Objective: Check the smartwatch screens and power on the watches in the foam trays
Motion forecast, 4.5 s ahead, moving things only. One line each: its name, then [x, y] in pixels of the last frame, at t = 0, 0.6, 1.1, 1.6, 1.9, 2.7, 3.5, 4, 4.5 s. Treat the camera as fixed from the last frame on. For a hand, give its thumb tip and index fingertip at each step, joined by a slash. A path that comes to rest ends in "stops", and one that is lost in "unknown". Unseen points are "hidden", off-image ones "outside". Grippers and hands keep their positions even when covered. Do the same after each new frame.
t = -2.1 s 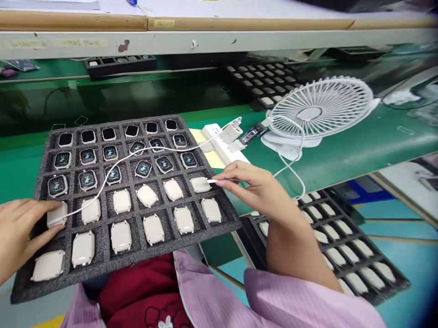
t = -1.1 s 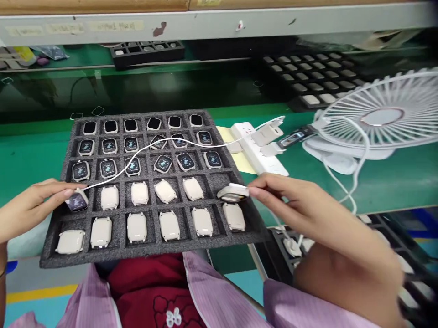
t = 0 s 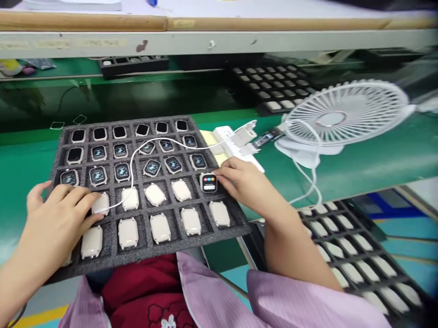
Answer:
white magnetic charging cable: [151, 140] [152, 135] [151, 135] [155, 135] [163, 133] [155, 128] [155, 129] [143, 187] [142, 179]
white magnetic charging cable: [311, 190] [311, 192] [301, 194] [305, 194] [304, 193] [285, 187] [284, 186] [267, 204] [266, 205]
left hand: [102, 207]/[102, 203] [90, 194]/[95, 190] [98, 194]/[100, 201] [123, 196]/[120, 198] [130, 200]/[133, 196] [133, 188]/[129, 201] [132, 186]/[131, 192] [41, 254]/[49, 256] [59, 257]/[63, 250]
right hand: [216, 174]/[210, 177] [198, 189]/[194, 194] [194, 181]/[190, 187] [192, 179]/[189, 185] [191, 179]/[187, 184] [171, 187]/[166, 196] [166, 182]/[164, 188] [165, 185]/[164, 190] [166, 178]/[173, 186]

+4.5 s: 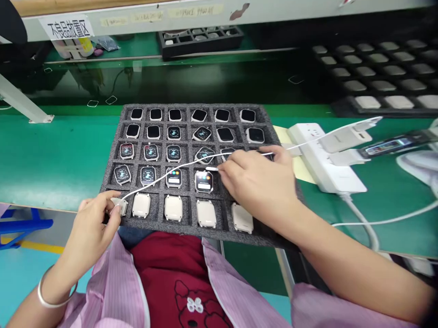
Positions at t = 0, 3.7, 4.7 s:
white magnetic charging cable: [200, 160] [208, 154] [221, 136]
white magnetic charging cable: [387, 221] [428, 226] [434, 230]
white smartwatch body: [242, 218] [246, 216] [251, 210]
left hand: [120, 207]/[121, 203] [117, 186]/[114, 186] [150, 202]/[153, 198]
right hand: [224, 165]/[227, 176] [264, 205]/[255, 212] [276, 196]/[268, 204]

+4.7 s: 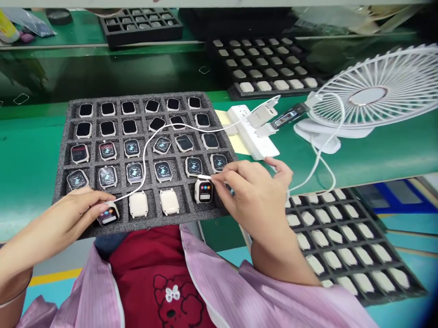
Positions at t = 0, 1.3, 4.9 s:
white magnetic charging cable: [168, 127] [168, 127] [251, 210]
white magnetic charging cable: [309, 178] [294, 171] [337, 169]
white smartwatch body: [138, 204] [144, 212] hidden
left hand: [108, 207]/[116, 202] [142, 205]/[146, 197] [215, 269]/[207, 258]
right hand: [219, 174]/[216, 182] [180, 190]/[176, 195] unknown

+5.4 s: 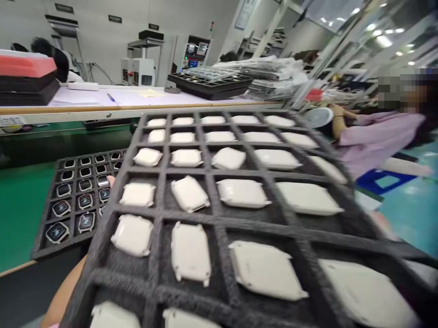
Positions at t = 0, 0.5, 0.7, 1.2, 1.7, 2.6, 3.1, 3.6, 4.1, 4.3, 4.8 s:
white magnetic charging cable: [179, 213] [172, 220] [170, 223] [170, 223] [170, 223] [217, 229] [108, 149] [121, 151] [113, 142] [116, 143] [118, 145]
white magnetic charging cable: [197, 170] [197, 170] [197, 170] [197, 170] [197, 170] [202, 193] [222, 196] [172, 152] [164, 132] [164, 138] [167, 147]
black foam tray of white-backed watches: hidden [95, 191] [83, 180] [101, 186] [103, 185] [113, 183] stops

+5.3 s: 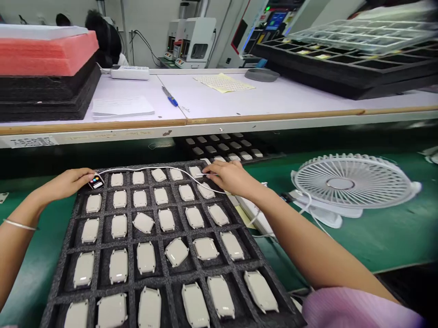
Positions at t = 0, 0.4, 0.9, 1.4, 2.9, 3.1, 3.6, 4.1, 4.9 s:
white magnetic charging cable: [161, 168] [161, 168] [163, 168] [160, 161] hidden [169, 156] [169, 157] [161, 157] [175, 148]
white magnetic charging cable: [257, 217] [252, 213] [250, 215] [301, 214] [299, 221] [299, 220] [298, 220] [298, 216] [296, 215]
left hand: [99, 174]/[100, 176] [100, 173]/[101, 181] [105, 173]/[101, 180] [94, 157]/[93, 157] unknown
right hand: [209, 175]/[202, 173] [207, 162]/[206, 167] [202, 165]/[198, 169] [200, 160]/[196, 163] [186, 167]/[179, 171] [186, 167]/[179, 171] [169, 171]/[164, 176] [168, 166]/[164, 171] [167, 170]/[164, 175]

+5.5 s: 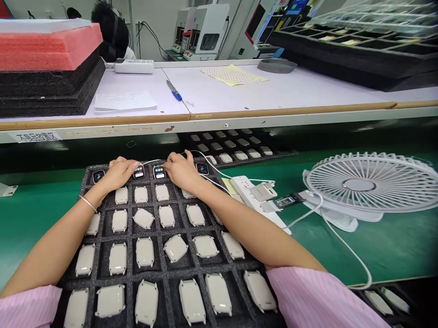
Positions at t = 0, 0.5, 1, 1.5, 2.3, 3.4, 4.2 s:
white magnetic charging cable: [164, 160] [181, 153] [194, 150] [182, 151] [174, 164] [167, 162] [174, 156]
white magnetic charging cable: [301, 218] [308, 215] [311, 218] [309, 220] [305, 225] [300, 231] [298, 228]
left hand: [137, 164]/[140, 167] [137, 165]/[141, 169] [138, 164]/[139, 170] [124, 151]/[125, 150] [97, 202]/[99, 202] [101, 189]/[103, 195] [123, 200]/[126, 190]
right hand: [168, 167]/[164, 172] [194, 166]/[189, 170] [223, 188]/[218, 191] [215, 179]/[212, 184] [214, 181]/[210, 181] [198, 188]/[193, 191] [197, 185]/[192, 190]

